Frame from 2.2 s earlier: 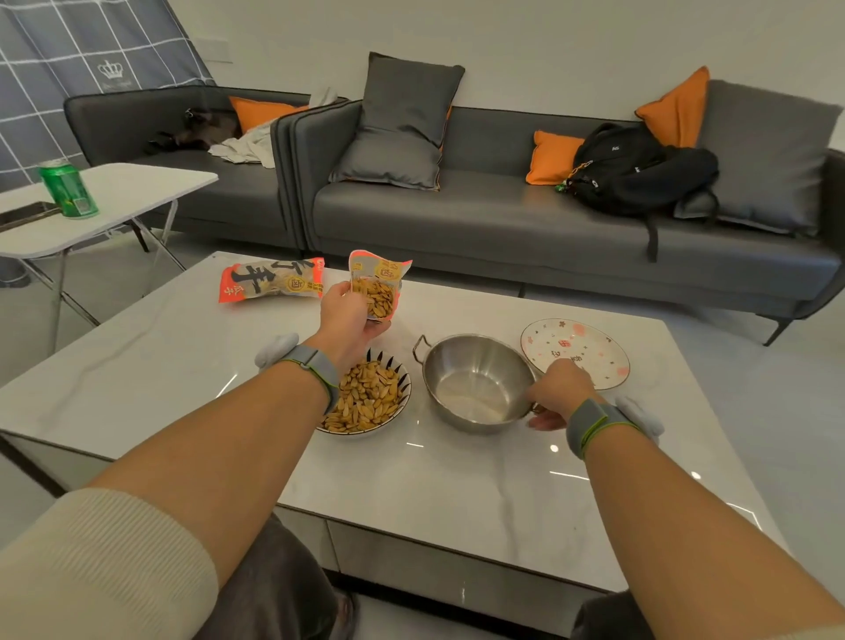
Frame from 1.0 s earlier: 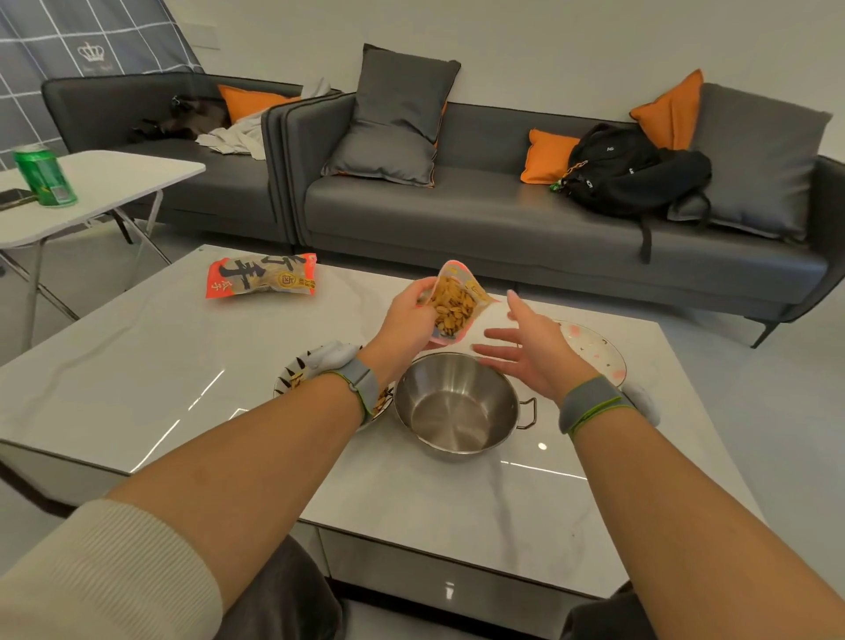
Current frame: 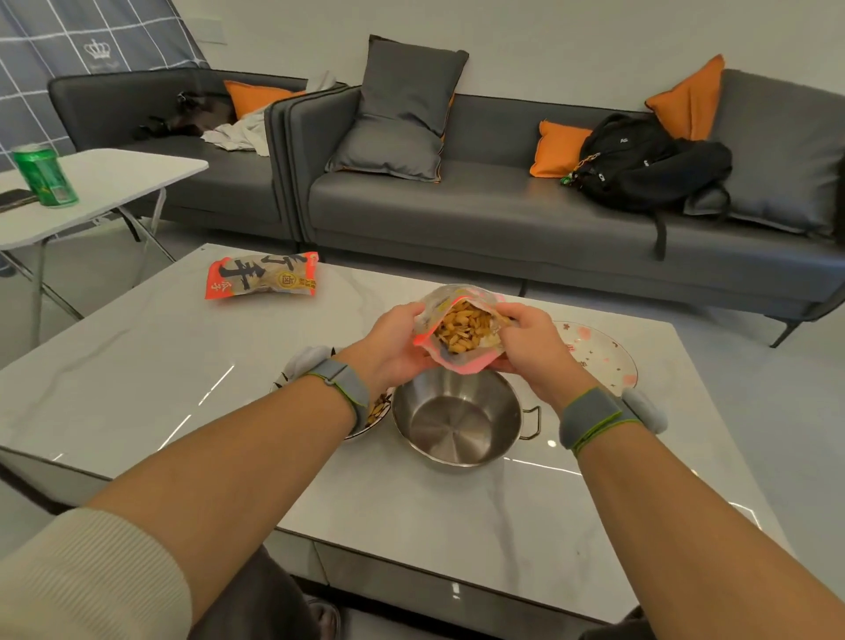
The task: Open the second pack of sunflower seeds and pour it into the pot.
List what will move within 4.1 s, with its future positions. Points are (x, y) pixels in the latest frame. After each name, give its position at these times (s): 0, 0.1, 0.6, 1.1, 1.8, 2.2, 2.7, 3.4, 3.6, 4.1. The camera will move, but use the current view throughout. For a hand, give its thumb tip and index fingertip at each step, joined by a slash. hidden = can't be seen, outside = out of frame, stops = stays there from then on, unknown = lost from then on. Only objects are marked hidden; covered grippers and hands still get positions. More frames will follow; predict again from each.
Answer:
left hand: (430, 314)/(448, 315) (425, 326)/(441, 324) (430, 330)/(448, 326) (433, 344)/(443, 328) (439, 328)/(456, 321) (442, 326)/(458, 317) (445, 323)/(463, 312) (443, 317)/(458, 310) stops
right hand: (502, 334)/(480, 314) (498, 338)/(476, 314) (502, 335)/(492, 337) (503, 365)/(491, 343) (489, 362)/(487, 337) (485, 359)/(489, 335) (487, 358)/(489, 336) (486, 360)/(486, 337) (490, 360)/(486, 337) (496, 360)/(490, 331)

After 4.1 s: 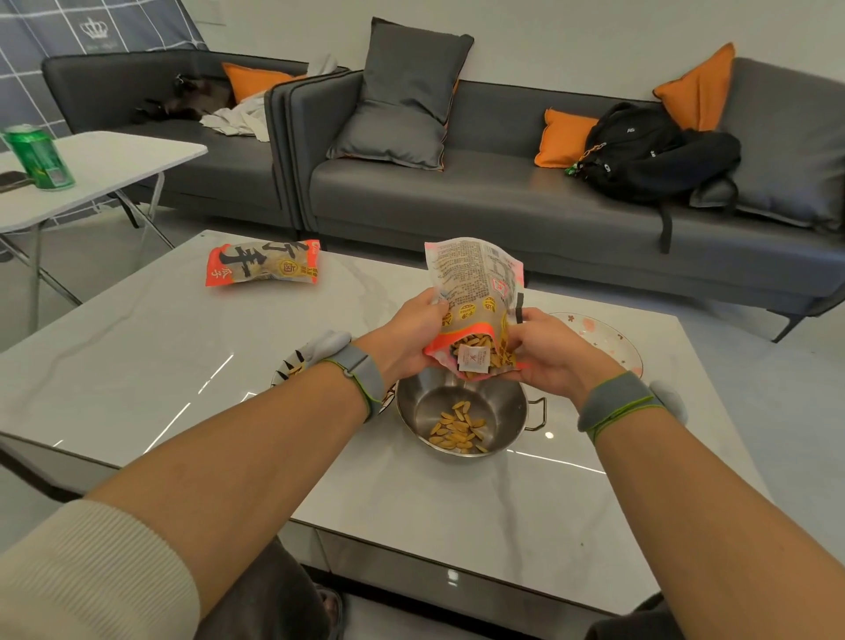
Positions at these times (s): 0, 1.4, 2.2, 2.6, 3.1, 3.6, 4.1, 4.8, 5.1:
left hand: (444, 305)/(461, 296) (440, 301)/(453, 295) (440, 299)/(455, 295) (440, 299)/(454, 294) (447, 304)/(458, 298) (443, 308)/(460, 313) (451, 307)/(469, 307) (437, 314)/(456, 318) (433, 313)/(453, 318)
right hand: (502, 351)/(496, 321) (492, 352)/(491, 322) (493, 353)/(491, 326) (498, 351)/(494, 322) (493, 352)/(488, 327) (492, 350)/(486, 325) (502, 352)/(494, 324) (485, 347)/(483, 325) (484, 348)/(479, 326)

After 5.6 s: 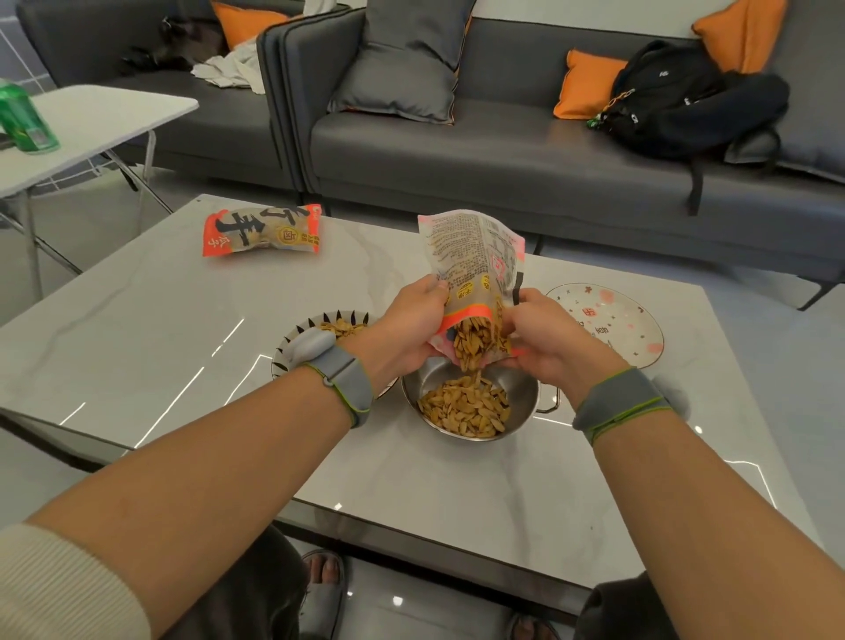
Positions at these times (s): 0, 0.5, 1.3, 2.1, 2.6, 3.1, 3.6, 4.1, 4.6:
open sunflower seed bag: (473, 285) (478, 286) (479, 283) (478, 279) (479, 270) (476, 272) (479, 272) stops
left hand: (442, 287)/(463, 288) (449, 288)/(470, 289) (446, 283)/(469, 287) (447, 283)/(467, 284) (446, 275)/(467, 277) (443, 275)/(465, 280) (446, 273)/(469, 275) stops
right hand: (502, 333)/(495, 304) (503, 337)/(500, 300) (504, 333)/(498, 298) (504, 332)/(501, 296) (507, 324)/(505, 287) (505, 320)/(502, 288) (511, 315)/(504, 286) stops

